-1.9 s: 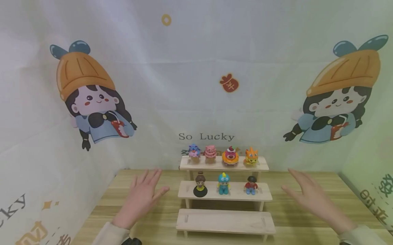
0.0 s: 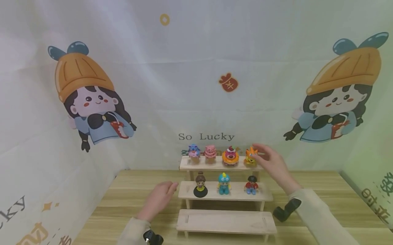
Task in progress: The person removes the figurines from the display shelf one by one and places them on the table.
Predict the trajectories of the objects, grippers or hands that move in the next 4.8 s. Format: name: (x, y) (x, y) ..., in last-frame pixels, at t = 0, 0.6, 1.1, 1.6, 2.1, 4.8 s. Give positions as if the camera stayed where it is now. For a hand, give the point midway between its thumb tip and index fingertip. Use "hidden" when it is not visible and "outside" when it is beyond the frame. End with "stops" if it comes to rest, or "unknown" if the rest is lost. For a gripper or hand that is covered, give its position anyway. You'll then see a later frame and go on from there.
orange spiky-haired figurine: (251, 157) (251, 156) (251, 156) (255, 156) (263, 161) hidden
right hand: (244, 147) (243, 148) (244, 149) (247, 148) (255, 154) unknown

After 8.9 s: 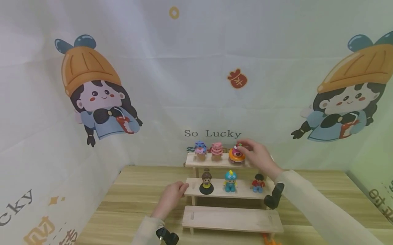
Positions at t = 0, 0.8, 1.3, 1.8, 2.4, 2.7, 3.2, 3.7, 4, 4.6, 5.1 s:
pink bear figurine in orange ring: (237, 154) (237, 155) (237, 155) (240, 156) (244, 167) (245, 178) (247, 199) (248, 223) (249, 234) (248, 243) outside
right hand: (230, 143) (230, 144) (230, 145) (232, 146) (236, 157) (236, 167) (237, 186) (238, 207) (238, 218) (238, 228) (237, 233)

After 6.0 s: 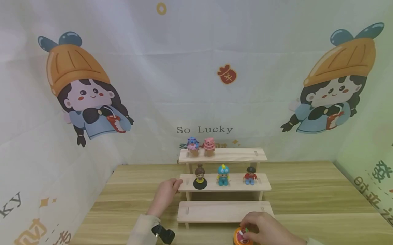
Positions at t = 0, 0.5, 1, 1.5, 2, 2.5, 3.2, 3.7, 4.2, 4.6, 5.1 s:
pink pig ice-cream figurine: (209, 146) (209, 146) (209, 146) (209, 146) (209, 146) (209, 146) (209, 146) (209, 147) (209, 147) (212, 148) (217, 150)
right hand: (232, 224) (232, 224) (233, 212) (227, 187) (220, 161) (215, 147) (206, 135) (202, 138) (203, 139) (205, 139) (209, 141)

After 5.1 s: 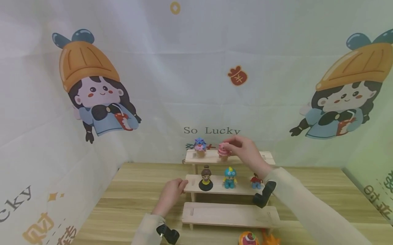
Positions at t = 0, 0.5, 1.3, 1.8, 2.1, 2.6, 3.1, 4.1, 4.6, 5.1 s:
pink pig ice-cream figurine: (224, 152) (233, 150) (239, 158) (238, 174) (237, 179) (234, 196) (229, 215) (224, 237) stops
right hand: (217, 143) (225, 141) (231, 148) (230, 163) (229, 168) (225, 182) (220, 201) (214, 224) stops

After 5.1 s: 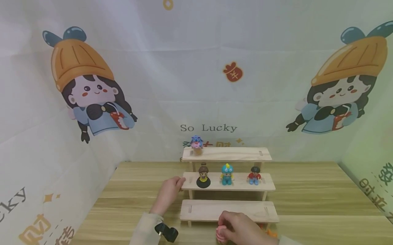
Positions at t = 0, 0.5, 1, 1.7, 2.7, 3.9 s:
right hand: (212, 221) (212, 223) (213, 221) (213, 205) (206, 168) (196, 135)

